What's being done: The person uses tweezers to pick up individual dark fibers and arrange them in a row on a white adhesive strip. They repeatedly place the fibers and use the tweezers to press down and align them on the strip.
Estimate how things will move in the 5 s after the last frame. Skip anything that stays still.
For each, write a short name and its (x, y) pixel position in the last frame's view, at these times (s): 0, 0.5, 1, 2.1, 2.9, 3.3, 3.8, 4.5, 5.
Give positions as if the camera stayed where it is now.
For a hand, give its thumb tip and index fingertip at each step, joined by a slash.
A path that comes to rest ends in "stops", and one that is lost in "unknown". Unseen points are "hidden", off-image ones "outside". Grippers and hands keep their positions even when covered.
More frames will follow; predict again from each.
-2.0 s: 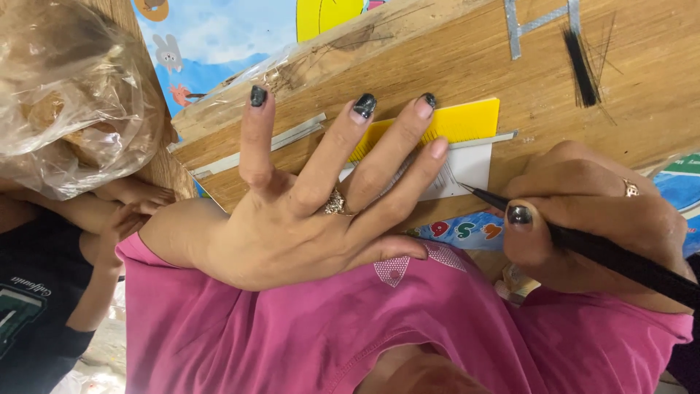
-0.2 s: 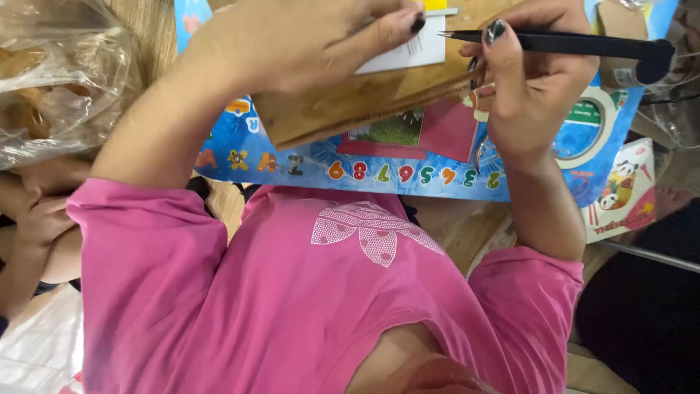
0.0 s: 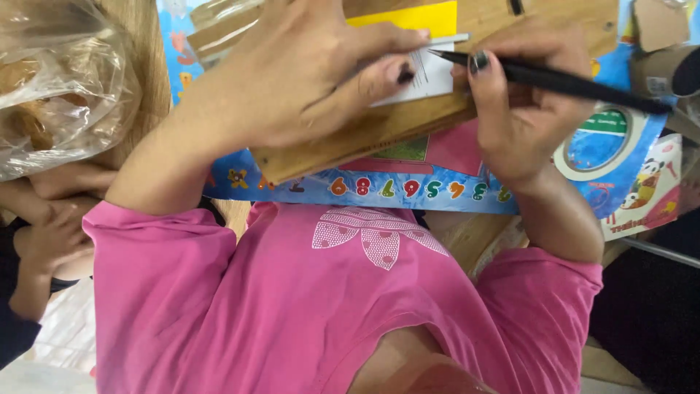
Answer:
black tweezers: (552, 80) (532, 72) (526, 78) (537, 77) (534, 78) (539, 71) (540, 68) (552, 56) (631, 92)
thin dark fiber: hidden (413, 33) (413, 33) (413, 33) (416, 30) (421, 28) (419, 26) (427, 23) (487, 82)
left hand: (399, 72)/(424, 39) (388, 75)/(418, 1) (385, 59)/outside (377, 54)/outside (386, 60)/outside (396, 77)/outside (405, 74)/outside (396, 49)/outside (456, 76)/(481, 40)
right hand: (487, 50)/(498, 51) (470, 48)/(477, 44) (463, 52)/(471, 44) (471, 49)/(477, 46) (467, 46)/(461, 62) (480, 43)/(482, 50) (481, 42)/(476, 51) (496, 37)/(503, 38) (573, 70)/(573, 68)

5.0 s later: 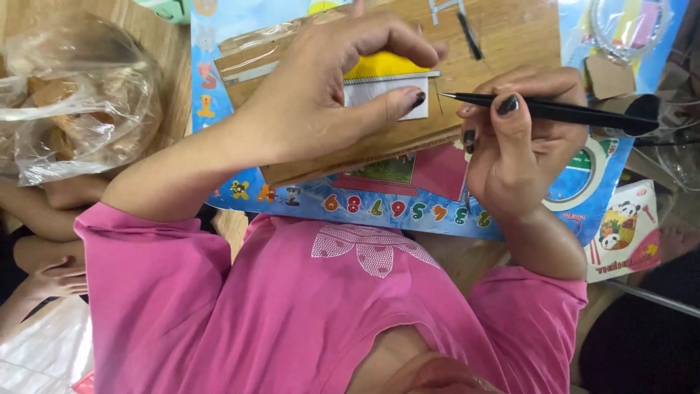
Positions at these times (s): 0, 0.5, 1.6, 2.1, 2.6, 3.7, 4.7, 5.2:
black tweezers: (552, 112) (599, 161) (619, 175) (637, 188) (635, 194) (615, 175) (499, 81) (216, 164)
thin dark fiber: (439, 96) (482, 153) (501, 155) (503, 148) (469, 144) (476, 138) hidden hidden
left hand: (415, 91)/(432, 65) (464, 145)/(477, 136) (492, 171)/(496, 167) (473, 164)/(490, 153) (463, 158)/(477, 150) (474, 160)/(485, 151) (292, 53)/(293, 25) unknown
right hand: (506, 93)/(511, 95) (554, 140)/(554, 137) (578, 156)/(583, 150) (594, 167)/(591, 148) (587, 172)/(585, 150) (567, 158)/(567, 142) (443, 108)/(458, 91) (203, 198)/(213, 207)

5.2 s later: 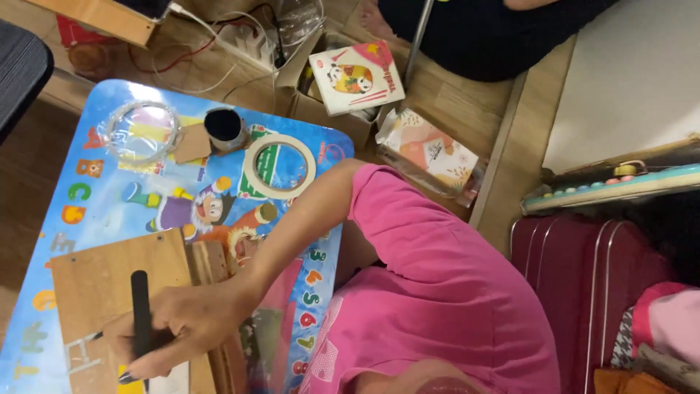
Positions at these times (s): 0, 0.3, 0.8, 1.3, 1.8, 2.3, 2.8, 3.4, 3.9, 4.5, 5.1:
black tweezers: (141, 323) (197, 283) (401, 67) (378, 51) (416, 125) (395, 153) (387, 148) (381, 146) (380, 145) (373, 137) (374, 137)
thin dark fiber: hidden hidden (163, 179) (164, 181) (187, 187) (208, 191) (205, 186) (206, 186) hidden hidden hidden
right hand: (135, 371)/(156, 365) (212, 309)/(206, 314) (369, 53)/(378, 86) (356, 39)/(368, 62) (392, 111)/(406, 145) (362, 151)/(373, 167) (352, 143)/(367, 165) (346, 143)/(363, 163) (343, 145)/(357, 161) (330, 140)/(367, 161) (324, 136)/(330, 141)

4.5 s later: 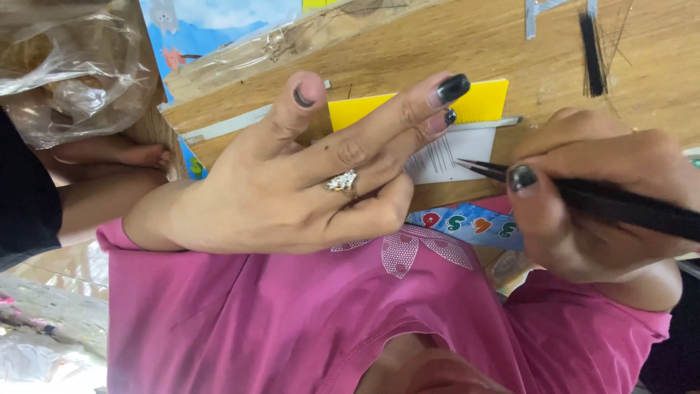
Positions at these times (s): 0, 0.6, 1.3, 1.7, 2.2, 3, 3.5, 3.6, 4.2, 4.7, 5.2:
black tweezers: (596, 199) (590, 190) (630, 210) outside outside outside outside outside (622, 178) (614, 159) (607, 143)
left hand: (396, 171)/(381, 190) (375, 125)/(366, 168) (361, 152)/(362, 176) (420, 387)/(422, 368) outside (473, 298)/(482, 241) (457, 246)/(421, 86) (452, 251)/(427, 88) (420, 190)/(408, 109) (429, 167)/(416, 101) (430, 185)/(426, 106)
right hand: (523, 170)/(545, 208) (507, 146)/(502, 143) (549, 173)/(563, 155) outside/(618, 377) outside outside outside/(654, 81) outside/(663, 55) (534, 147)/(546, 161) (533, 128)/(534, 143) (539, 115)/(544, 132)

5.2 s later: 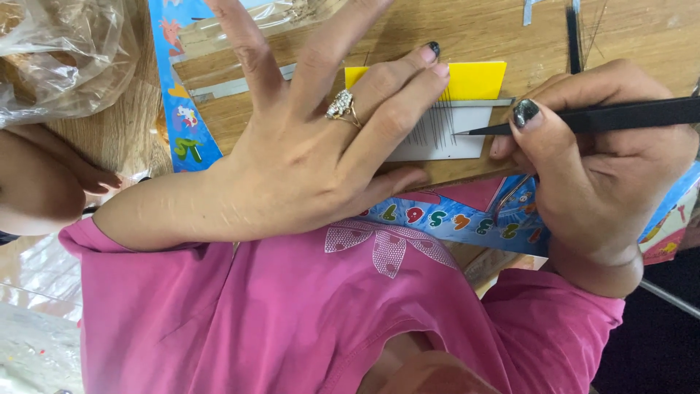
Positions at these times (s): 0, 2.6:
left hand: (434, 151)/(438, 68) outside
right hand: (531, 94)/(535, 111) outside

